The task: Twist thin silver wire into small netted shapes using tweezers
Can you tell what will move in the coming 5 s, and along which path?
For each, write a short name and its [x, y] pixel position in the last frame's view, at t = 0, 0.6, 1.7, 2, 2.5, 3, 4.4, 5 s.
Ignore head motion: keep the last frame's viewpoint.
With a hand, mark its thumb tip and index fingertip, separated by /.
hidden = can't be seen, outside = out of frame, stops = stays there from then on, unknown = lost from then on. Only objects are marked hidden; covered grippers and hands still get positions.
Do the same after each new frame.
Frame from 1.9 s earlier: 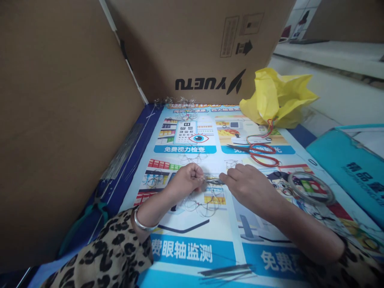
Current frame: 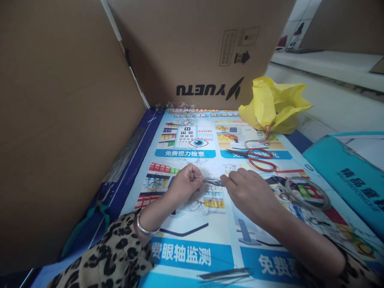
left hand: [205, 179]/[200, 177] [204, 181]/[200, 180] [196, 178]/[200, 180] [194, 179]/[200, 179] [188, 179]/[195, 176] [186, 180]/[193, 184] [197, 179]/[197, 184] [194, 181]/[196, 180]

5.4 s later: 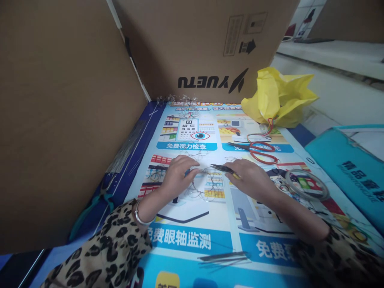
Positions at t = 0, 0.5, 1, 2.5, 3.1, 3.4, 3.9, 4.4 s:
needle-nose pliers with yellow handles: [227, 169] [263, 143] [289, 173] [283, 195] [276, 195] [273, 189] [307, 185] [316, 182]
right hand: [229, 173]/[224, 168] [254, 152]/[254, 154] [287, 178]/[289, 182] [304, 203]/[294, 200] [292, 202]/[286, 201] [290, 198]/[282, 193] [307, 197]/[298, 193] [304, 191]/[297, 188]

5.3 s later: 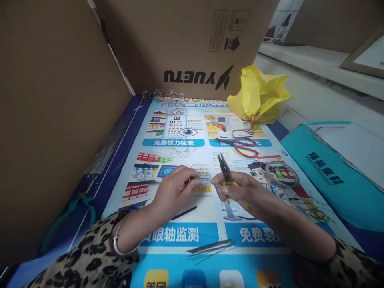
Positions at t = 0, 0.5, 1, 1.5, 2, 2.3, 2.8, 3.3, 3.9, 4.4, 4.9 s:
needle-nose pliers with yellow handles: [227, 174] [226, 202] [215, 185] [214, 180] [213, 182] [215, 185] [215, 186] [231, 170] [231, 163] stops
left hand: [198, 181]/[200, 178] [196, 204]/[202, 204] [197, 188]/[195, 193] [202, 183]/[196, 190] [201, 187]/[195, 193] [203, 193]/[196, 200] [203, 193]/[196, 199] [189, 180]/[189, 181] [190, 173]/[191, 173] [189, 168]/[189, 170] [184, 164]/[186, 163]
right hand: [221, 189]/[214, 185] [219, 213]/[216, 215] [206, 194]/[207, 196] [204, 188]/[204, 191] [205, 189]/[206, 194] [207, 194]/[208, 199] [206, 194]/[208, 198] [221, 175]/[223, 179] [222, 169]/[224, 172] stops

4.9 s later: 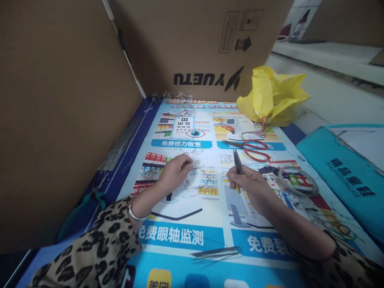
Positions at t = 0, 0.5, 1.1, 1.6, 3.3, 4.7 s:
needle-nose pliers with yellow handles: [239, 166] [238, 167] [237, 167] [232, 169] [223, 180] [239, 163]
left hand: [190, 165]/[192, 164] [191, 167]/[194, 166] [193, 167]/[195, 166] [193, 168]/[195, 169] [191, 167]/[195, 167] [194, 238]/[209, 231]
right hand: [229, 172]/[230, 177] [228, 173]/[230, 177] [228, 173]/[231, 178] [223, 175]/[222, 176] [214, 183]/[215, 186] [232, 167]/[231, 168]

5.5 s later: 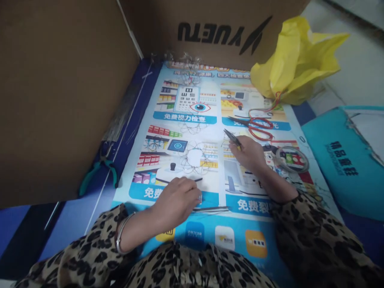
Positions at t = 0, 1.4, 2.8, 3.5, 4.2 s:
needle-nose pliers with yellow handles: [236, 142] [215, 188] [225, 170] [218, 181] [211, 185]
right hand: [231, 144]/[231, 142] [219, 180]/[210, 179] [226, 169]/[217, 165] [221, 174]/[214, 175] [216, 176]/[211, 179]

